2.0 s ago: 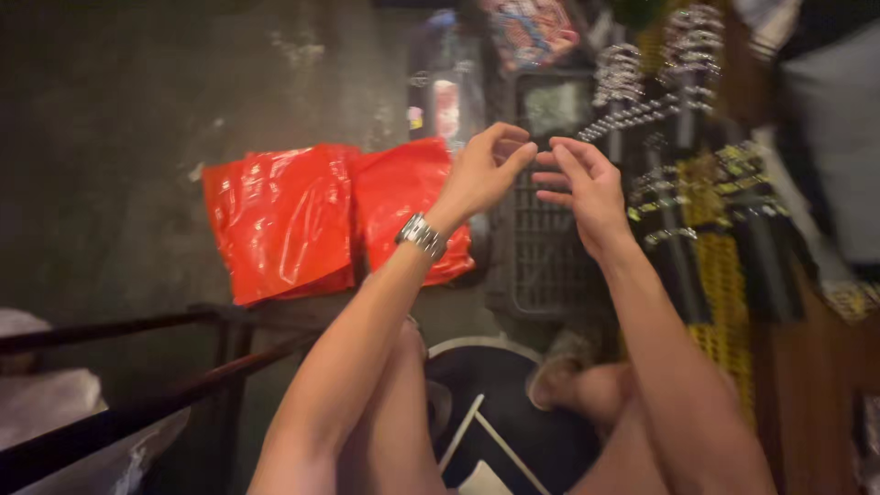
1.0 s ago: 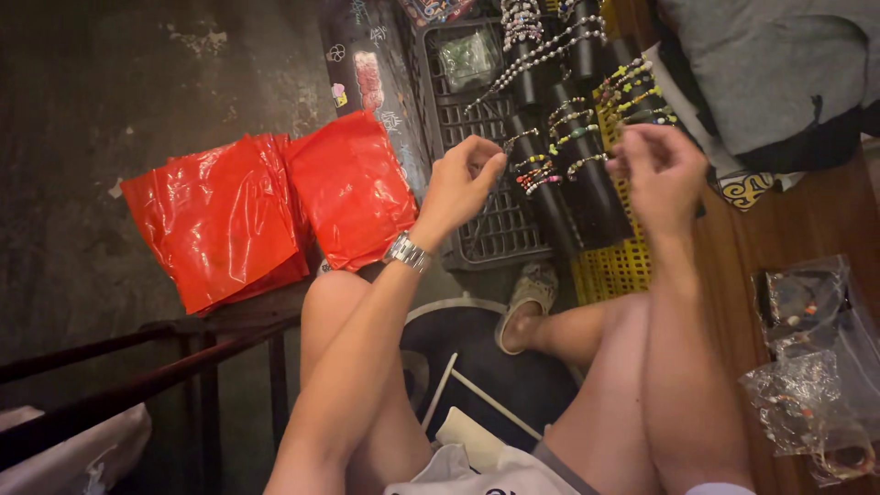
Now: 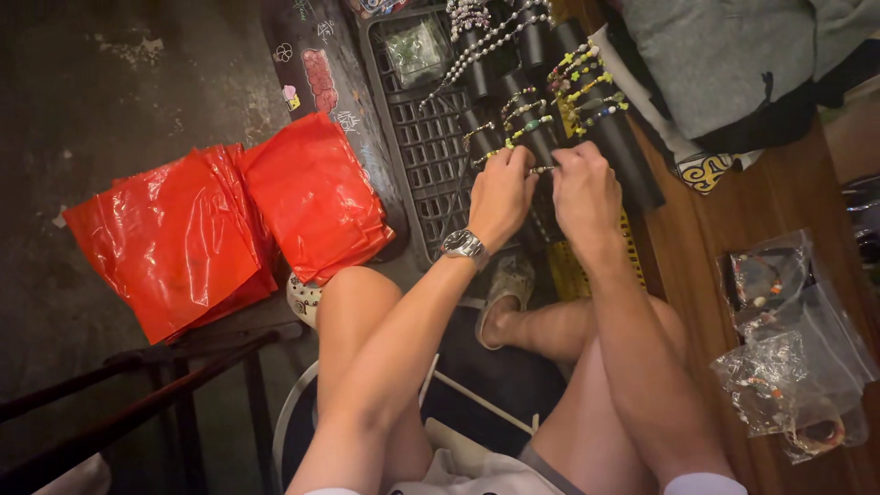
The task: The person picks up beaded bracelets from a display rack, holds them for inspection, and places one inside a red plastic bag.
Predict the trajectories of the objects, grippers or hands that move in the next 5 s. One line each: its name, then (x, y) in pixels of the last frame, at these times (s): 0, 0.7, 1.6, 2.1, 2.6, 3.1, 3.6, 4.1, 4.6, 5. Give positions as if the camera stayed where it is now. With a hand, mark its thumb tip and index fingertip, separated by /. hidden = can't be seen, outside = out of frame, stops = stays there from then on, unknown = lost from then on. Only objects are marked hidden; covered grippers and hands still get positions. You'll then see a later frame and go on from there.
beaded bracelet with white cross charm: (543, 170) (577, 236) (441, 189) (364, 156) (378, 134) (399, 118) (408, 144) stops
left hand: (533, 178)/(527, 161) (564, 238)/(557, 229) (419, 156)/(440, 165) (353, 121)/(384, 116) (331, 105)/(378, 101) (375, 104)/(390, 92) (424, 126)/(422, 111) (409, 118)/(413, 119) stops
right hand: (559, 172)/(554, 158) (596, 227)/(590, 230) (489, 159)/(471, 149) (408, 140)/(392, 126) (436, 114)/(420, 104) (453, 105)/(441, 91) (439, 114)/(431, 110) (426, 130)/(426, 117) stops

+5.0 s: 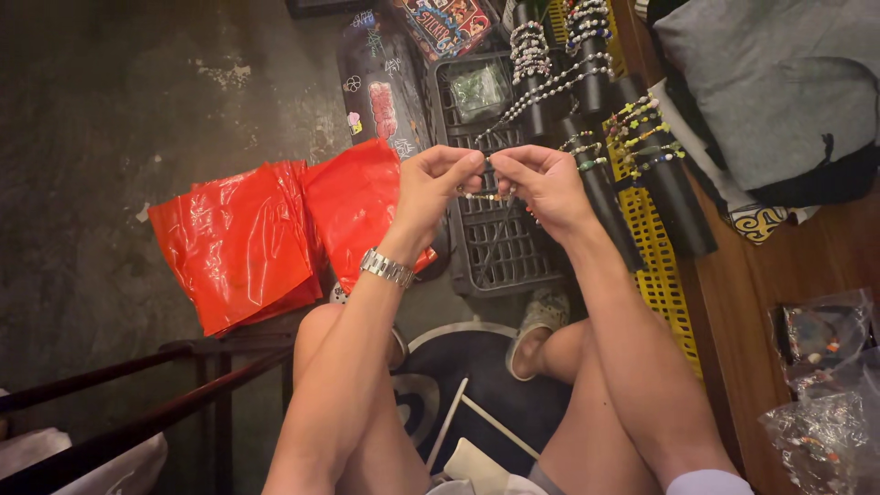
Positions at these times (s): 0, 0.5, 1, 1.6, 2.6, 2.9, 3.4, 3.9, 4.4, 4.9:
beaded bracelet with white cross charm: (487, 180) (475, 169) (484, 178) (487, 174) (485, 180) (486, 177) (496, 196) (491, 185) stops
left hand: (481, 156)/(477, 153) (461, 140)/(464, 141) (484, 157)/(484, 150) (472, 151)/(473, 146) (479, 155)/(481, 150) (473, 153)/(475, 147) (500, 175)/(497, 160) (484, 156)/(480, 152) (479, 155)/(484, 149) (491, 168)/(493, 159)

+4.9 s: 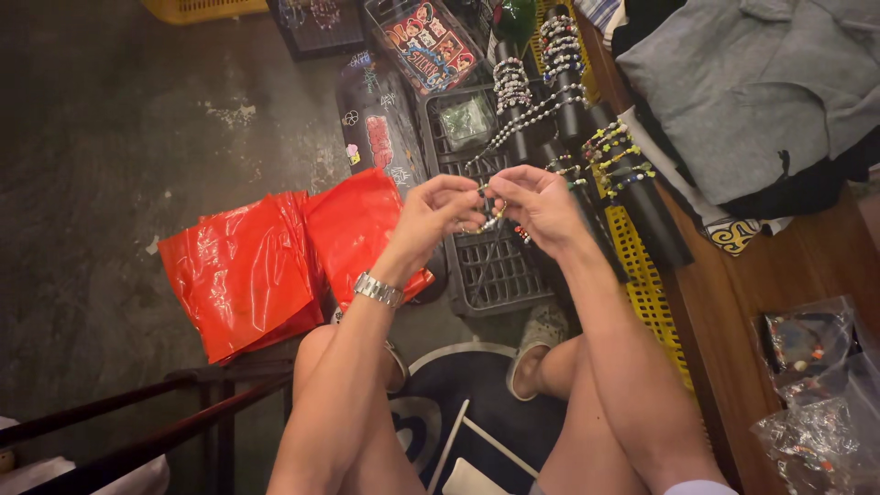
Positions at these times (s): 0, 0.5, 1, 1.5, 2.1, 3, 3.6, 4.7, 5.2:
left hand: (476, 193)/(478, 184) (469, 185)/(467, 177) (483, 202)/(478, 188) (466, 188)/(471, 189) (463, 187)/(468, 187) (475, 187)/(476, 179) (468, 186)/(467, 178) (452, 176)/(457, 175) (457, 179)/(469, 175)
right hand: (493, 183)/(493, 177) (479, 200)/(482, 184) (488, 191)/(487, 182) (493, 195)/(492, 185) (496, 190)/(490, 184) (487, 187)/(483, 176) (489, 187)/(490, 175) (490, 190)/(485, 181) (512, 166)/(496, 162)

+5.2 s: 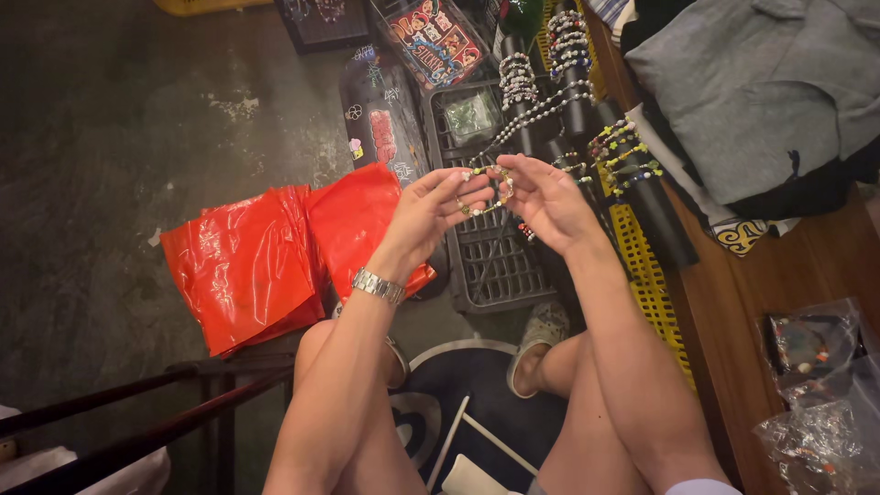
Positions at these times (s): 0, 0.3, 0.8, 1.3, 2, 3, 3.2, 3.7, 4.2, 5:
beaded bracelet with white cross charm: (484, 190) (483, 190) (481, 187) (458, 203) (473, 187) (479, 171) (459, 173) (449, 178) (428, 178) (446, 179)
red plastic bag: (359, 230) (359, 230) (359, 230) (359, 230) (359, 230) (359, 230) (359, 230) (359, 230) (354, 215) (350, 212)
left hand: (462, 174)/(475, 171) (457, 172)/(473, 169) (432, 158)/(474, 169) (403, 161)/(472, 168) (422, 154)/(465, 151) (358, 159)/(386, 154) (380, 157)/(396, 158) (417, 244)/(374, 244) (392, 259)/(375, 255) (315, 216)/(327, 223)
right hand: (518, 162)/(502, 158) (527, 153)/(502, 158) (509, 171)/(499, 159) (451, 218)/(454, 189) (493, 185)/(493, 180) (507, 155)/(490, 152) (484, 157)/(466, 155) (477, 150)/(454, 156) (462, 146)/(434, 157) (472, 148)/(454, 159)

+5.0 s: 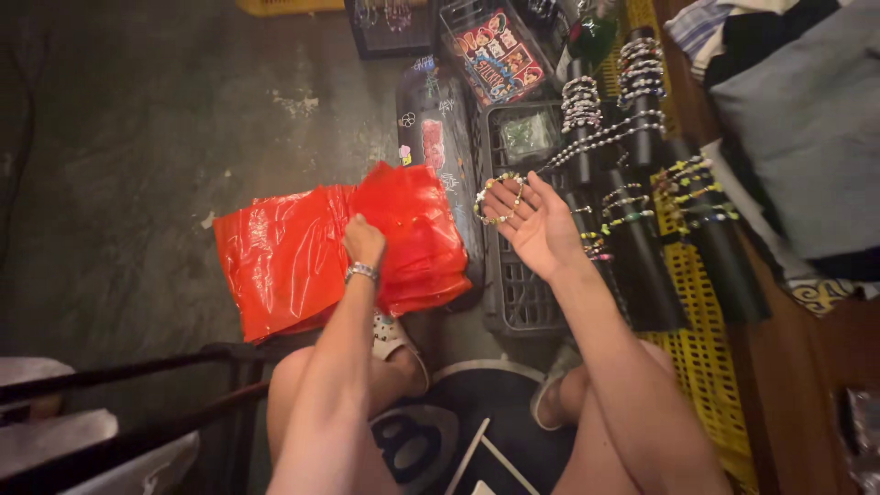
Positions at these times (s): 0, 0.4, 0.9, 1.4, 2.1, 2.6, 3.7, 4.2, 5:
beaded bracelet with white cross charm: (499, 199) (535, 206) (513, 237) hidden hidden hidden hidden hidden hidden
red plastic bag: (403, 223) (433, 210) (563, 306) (534, 282) (469, 305) (459, 329) (536, 255) (542, 234) (492, 193)
left hand: (360, 219)/(370, 227) (389, 192)/(389, 190) (491, 246)/(502, 223) (507, 257)/(523, 233) (404, 195)/(430, 184) (367, 185)/(409, 178) (434, 183)/(437, 178) (422, 170)/(428, 161) (410, 174)/(407, 163)
right hand: (530, 172)/(509, 181) (571, 183)/(545, 188) (561, 197)/(514, 213) (554, 198)/(501, 207) (618, 235)/(628, 167) (546, 256)/(546, 234) (638, 179)/(622, 179) (652, 178)/(639, 179) (587, 221)/(585, 198)

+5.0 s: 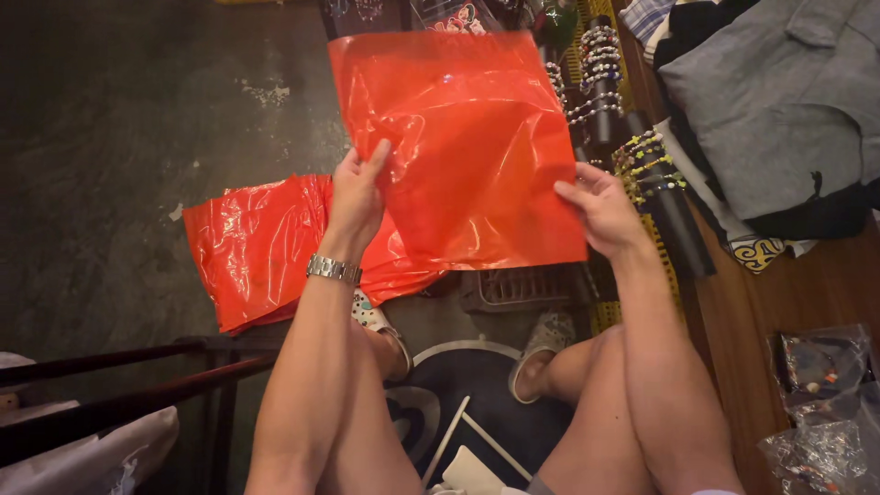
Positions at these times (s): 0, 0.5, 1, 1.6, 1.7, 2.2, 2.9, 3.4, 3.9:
red plastic bag: (461, 151) (444, 156) (332, 137) (267, 243) (265, 250) stops
left hand: (383, 146)/(379, 137) (373, 133)/(356, 107) (262, 142)/(241, 111) (217, 260)/(201, 244) (215, 272)/(195, 256) (225, 245)/(199, 246) (469, 172)/(470, 160) (510, 210)/(508, 199) (539, 224)/(536, 215)
right hand: (551, 188)/(549, 168) (512, 168)/(515, 150) (382, 166)/(417, 113) (309, 255)/(318, 205) (309, 267)/(314, 216) (316, 257)/(318, 221) (499, 174)/(504, 157) (554, 206)/(556, 194) (592, 216)/(590, 207)

